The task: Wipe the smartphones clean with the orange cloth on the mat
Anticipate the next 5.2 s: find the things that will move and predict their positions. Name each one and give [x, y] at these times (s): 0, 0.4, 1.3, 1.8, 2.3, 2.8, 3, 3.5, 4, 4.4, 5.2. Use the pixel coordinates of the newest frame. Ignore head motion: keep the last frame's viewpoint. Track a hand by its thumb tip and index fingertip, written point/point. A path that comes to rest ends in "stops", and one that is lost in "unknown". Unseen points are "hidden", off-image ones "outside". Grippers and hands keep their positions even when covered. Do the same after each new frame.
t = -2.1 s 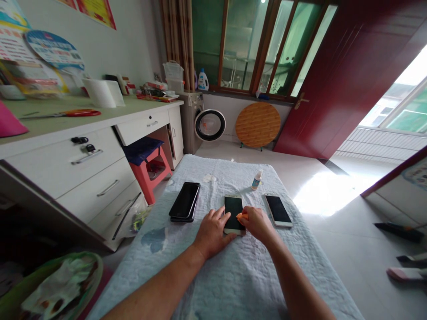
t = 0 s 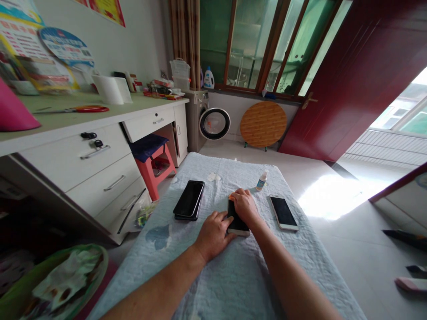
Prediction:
small orange cloth: [232, 196] [239, 197] [233, 195] [236, 195] [230, 211] [233, 197] [240, 196] [232, 211] [239, 202] [243, 201] [244, 221]
right hand: [234, 198]/[230, 200] [241, 198]/[237, 198] [235, 197]/[233, 199] [237, 197]/[233, 198] [233, 213]/[227, 217] [234, 198]/[232, 199] [240, 196]/[238, 198] [236, 211]/[231, 212] [242, 202]/[238, 202] [245, 201]/[242, 201] [249, 224]/[242, 224]

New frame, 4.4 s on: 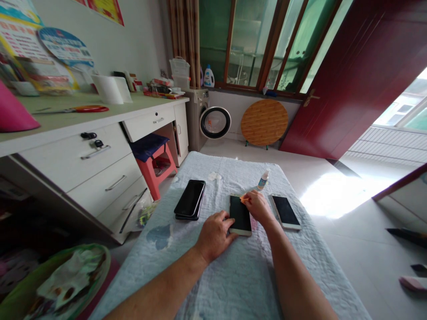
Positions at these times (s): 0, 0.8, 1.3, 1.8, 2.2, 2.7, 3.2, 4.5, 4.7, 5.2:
small orange cloth: [244, 200] [246, 221] [245, 201] [235, 207] [233, 220] [242, 231] [247, 230] [250, 228] stops
left hand: [237, 235]/[236, 223] [240, 235]/[237, 225] [237, 235]/[237, 223] [238, 234]/[236, 215] [233, 234]/[232, 205] [239, 235]/[237, 220] stops
right hand: [247, 200]/[243, 201] [251, 223]/[243, 224] [248, 201]/[244, 200] [238, 208]/[233, 210] [237, 221]/[233, 224] [247, 230]/[241, 232] [251, 229]/[245, 230] [254, 229]/[248, 229] stops

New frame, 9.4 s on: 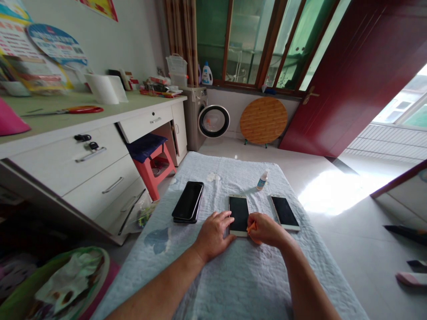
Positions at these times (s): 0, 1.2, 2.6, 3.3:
small orange cloth: [252, 229] [251, 230] [237, 223] [237, 221]
right hand: [255, 231]/[249, 231] [255, 232]/[249, 231] [240, 223]/[237, 225] [239, 220]/[238, 223]

